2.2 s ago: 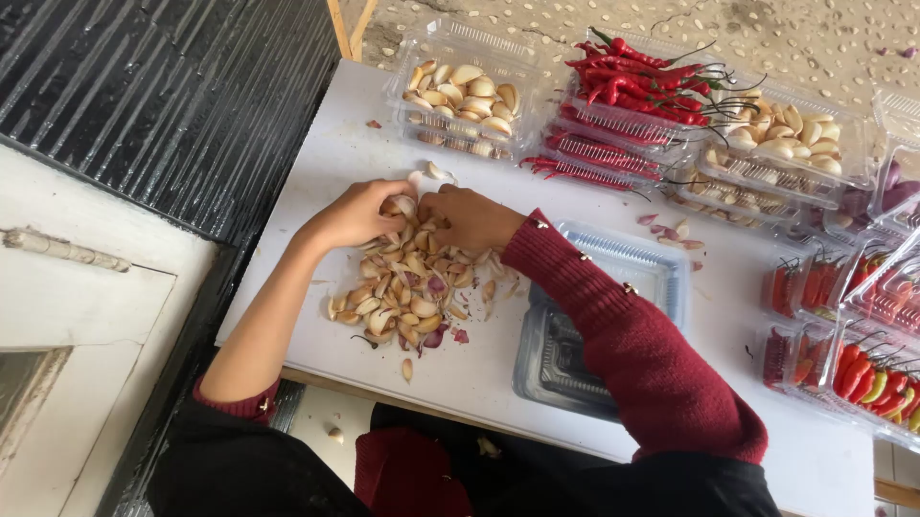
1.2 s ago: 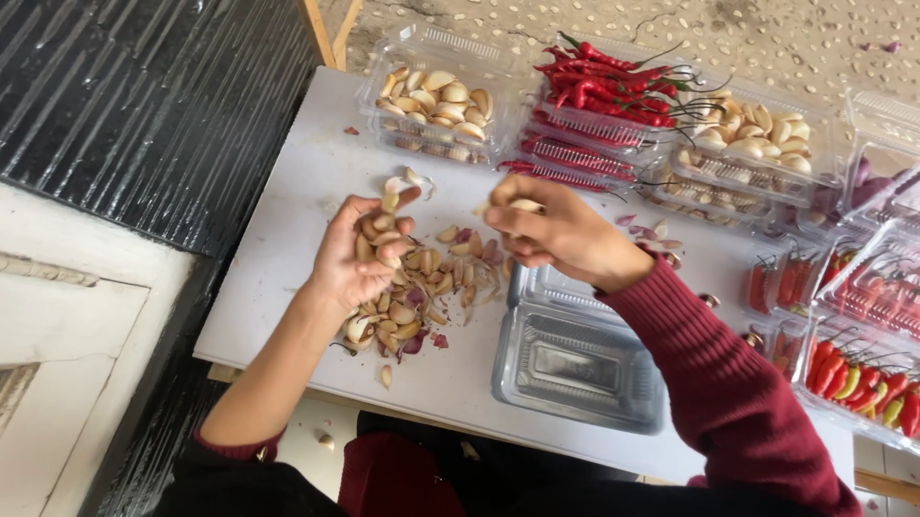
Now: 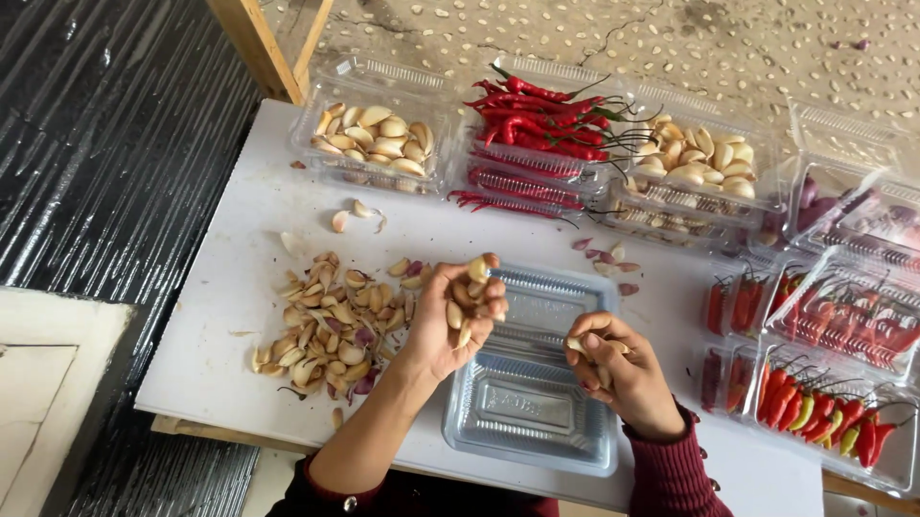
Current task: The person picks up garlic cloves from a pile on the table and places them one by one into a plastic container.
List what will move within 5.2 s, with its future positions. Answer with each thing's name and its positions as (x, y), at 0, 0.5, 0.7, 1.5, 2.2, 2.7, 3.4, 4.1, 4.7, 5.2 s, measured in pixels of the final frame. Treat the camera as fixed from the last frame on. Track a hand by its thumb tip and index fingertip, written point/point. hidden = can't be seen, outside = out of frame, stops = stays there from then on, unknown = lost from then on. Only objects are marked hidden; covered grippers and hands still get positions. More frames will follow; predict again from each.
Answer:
handful of garlic cloves: (466, 302) (513, 329) (507, 328) (475, 314) (486, 306) (492, 305) (489, 317) (481, 321) stops
handful of garlic cloves: (598, 359) (590, 352) (589, 352) (564, 378) (519, 384) (556, 397) (564, 366) (542, 380) stops
pale yellow garlic clove: hidden hidden hidden (526, 356) (487, 357) (485, 372) stops
long cream garlic clove: hidden hidden hidden hidden hidden hidden (534, 362) (510, 367) (497, 368) (497, 368)
left hand: (470, 269)/(491, 267) (528, 332)/(551, 334) (531, 336)/(553, 334) (483, 284)/(536, 291) (499, 287)/(518, 284) (510, 295)/(525, 294) (522, 322)/(536, 314) (515, 336)/(522, 330) (516, 329)/(523, 327) (514, 328)/(522, 325)
right hand: (589, 337)/(573, 341) (576, 340)/(558, 328) (563, 345)/(567, 338) (534, 374)/(535, 349) (510, 379)/(489, 371) (520, 391)/(512, 364) (543, 374)/(535, 341) (527, 379)/(523, 363) (518, 383)/(516, 368) (510, 396)/(510, 375)

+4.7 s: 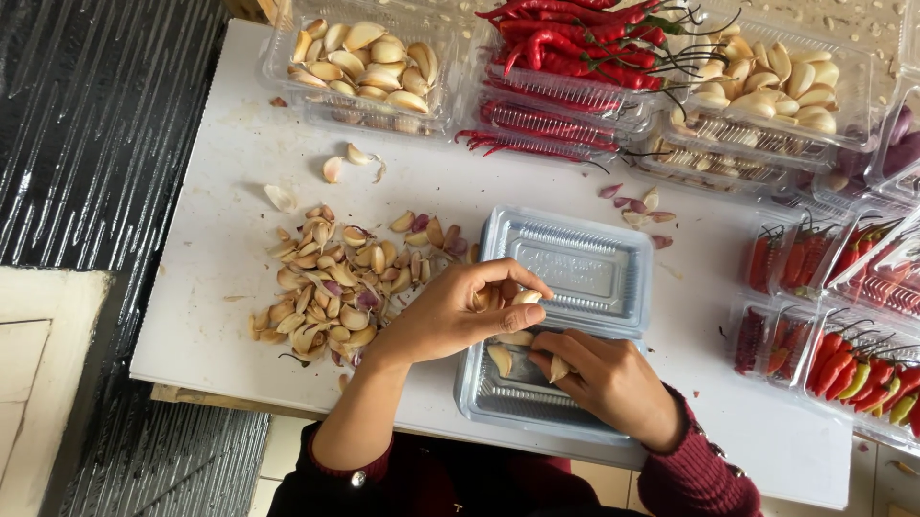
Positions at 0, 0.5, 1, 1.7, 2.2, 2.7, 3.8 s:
handful of garlic cloves: (497, 299) (495, 298) (496, 298) (496, 300) (496, 309) hidden (493, 373)
handful of garlic cloves: (558, 368) (564, 366) (562, 372) (566, 381) (570, 388) hidden (544, 379)
left hand: (542, 315)/(548, 308) (540, 315)/(547, 305) (542, 314)/(550, 305) (544, 316)/(551, 310) (541, 324)/(556, 317) (491, 381)/(481, 389) (501, 378)/(485, 381)
right hand: (538, 363)/(536, 346) (530, 378)/(530, 355) (539, 374)/(528, 361) (537, 380)/(518, 353) (550, 403)/(527, 369) (552, 375)/(539, 352) (531, 393)/(535, 375)

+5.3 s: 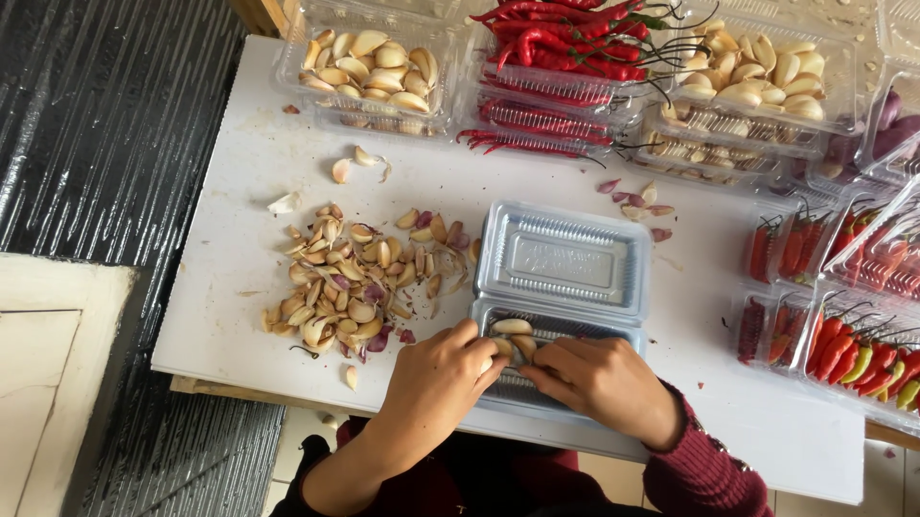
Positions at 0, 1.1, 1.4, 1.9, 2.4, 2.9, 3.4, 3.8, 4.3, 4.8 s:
handful of garlic cloves: (496, 350) hidden hidden hidden hidden hidden hidden (485, 361) (471, 363) (458, 352)
left hand: (502, 359)/(487, 359) (505, 377)/(512, 352) (496, 375)/(504, 359) (484, 387)/(504, 378) (460, 385)/(499, 380) (460, 381)/(501, 361) (500, 380)/(504, 366) (512, 362)/(523, 359) (485, 373)/(501, 374) (470, 359)/(486, 355)
right hand: (528, 372)/(542, 369) (539, 394)/(511, 365) (550, 381)/(528, 362) (544, 387)/(531, 372) (538, 384)/(526, 363) (532, 392)/(534, 371) (535, 394)/(510, 374) (551, 388)/(527, 362) (543, 380)/(535, 366) (546, 390)/(535, 374)

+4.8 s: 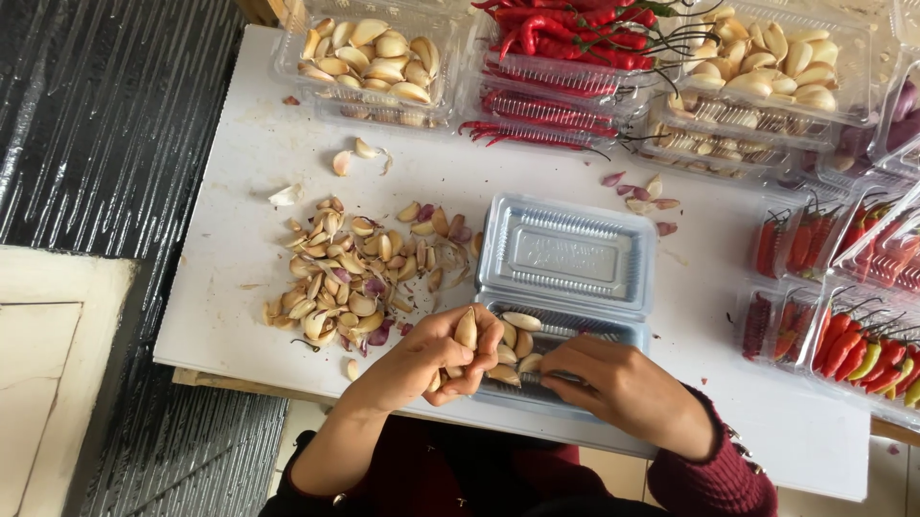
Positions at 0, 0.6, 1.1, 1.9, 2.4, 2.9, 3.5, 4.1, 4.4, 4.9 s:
handful of garlic cloves: (459, 349) (485, 344) (479, 352) (499, 345) (498, 345) (501, 347) (503, 356) (471, 339) (474, 297) (498, 284)
left hand: (471, 356)/(487, 352) (502, 343)/(537, 334) (500, 358)/(529, 336) (508, 366)/(522, 322) (513, 364)/(522, 323) (512, 367)/(522, 332) (540, 369)/(534, 353) (488, 311)/(525, 336) (490, 268)/(515, 267) (497, 239)/(542, 235)
right hand: (548, 387)/(537, 371) (539, 386)/(534, 369) (543, 367)/(539, 339) (582, 371)/(551, 344) (560, 362)/(541, 344) (563, 343)/(556, 330) (559, 375)/(541, 347) (565, 360)/(551, 345) (561, 352)/(548, 337) (572, 343)/(577, 301)

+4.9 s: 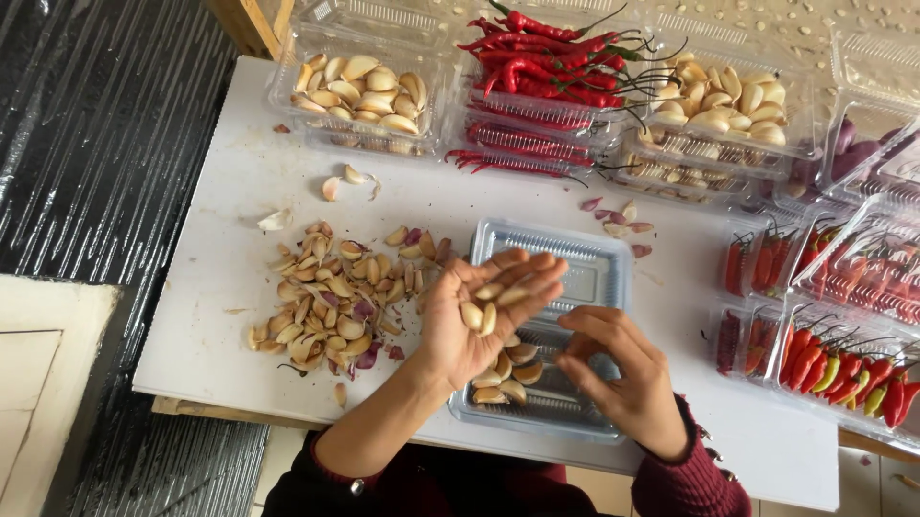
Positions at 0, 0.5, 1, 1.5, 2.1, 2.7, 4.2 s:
handful of garlic cloves: (486, 307) (508, 333) (502, 328) (520, 330) (525, 322) (523, 333) hidden
left hand: (485, 265)/(527, 260) (522, 313)/(566, 287) (512, 279)/(538, 269) (548, 340)/(562, 278) (541, 326)/(560, 312) (546, 347)/(559, 320) (559, 385)/(555, 371)
right hand: (558, 363)/(561, 323) (537, 353)/(532, 331) (525, 352)/(514, 304) (526, 345)/(518, 307) (570, 357)/(565, 341) (578, 372)/(568, 352) (585, 375)/(572, 348)

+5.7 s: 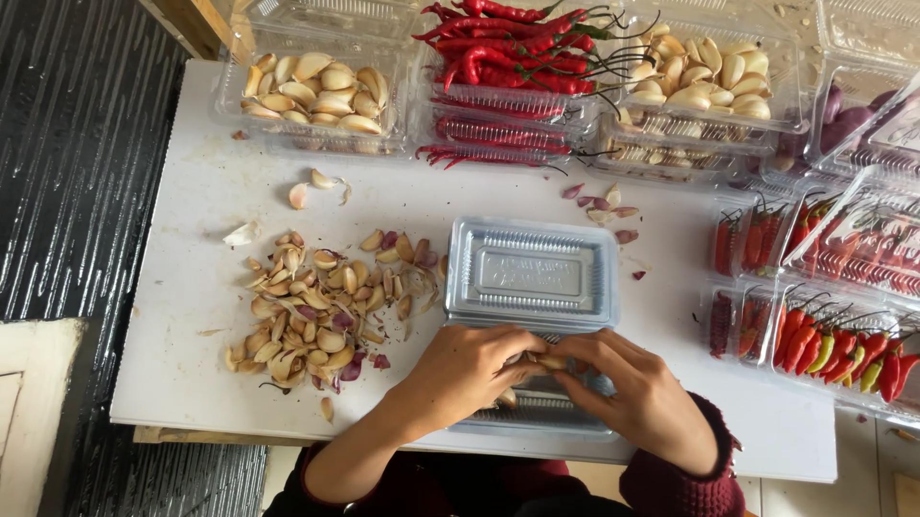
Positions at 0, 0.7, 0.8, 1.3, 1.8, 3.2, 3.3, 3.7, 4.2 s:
left hand: (544, 370)/(541, 351) (506, 360)/(519, 363) (522, 356)/(550, 341) (548, 384)/(558, 365) (546, 387)/(552, 362) (480, 360)/(501, 363) (479, 361)/(500, 364) (486, 362)/(501, 363) (487, 372)/(508, 364)
right hand: (556, 380)/(551, 354) (586, 366)/(587, 344) (575, 376)/(573, 337) (564, 387)/(560, 357) (566, 381)/(566, 360) (514, 390)/(512, 384) (516, 388)/(511, 383) (512, 416)/(497, 395) (507, 410)/(497, 393)

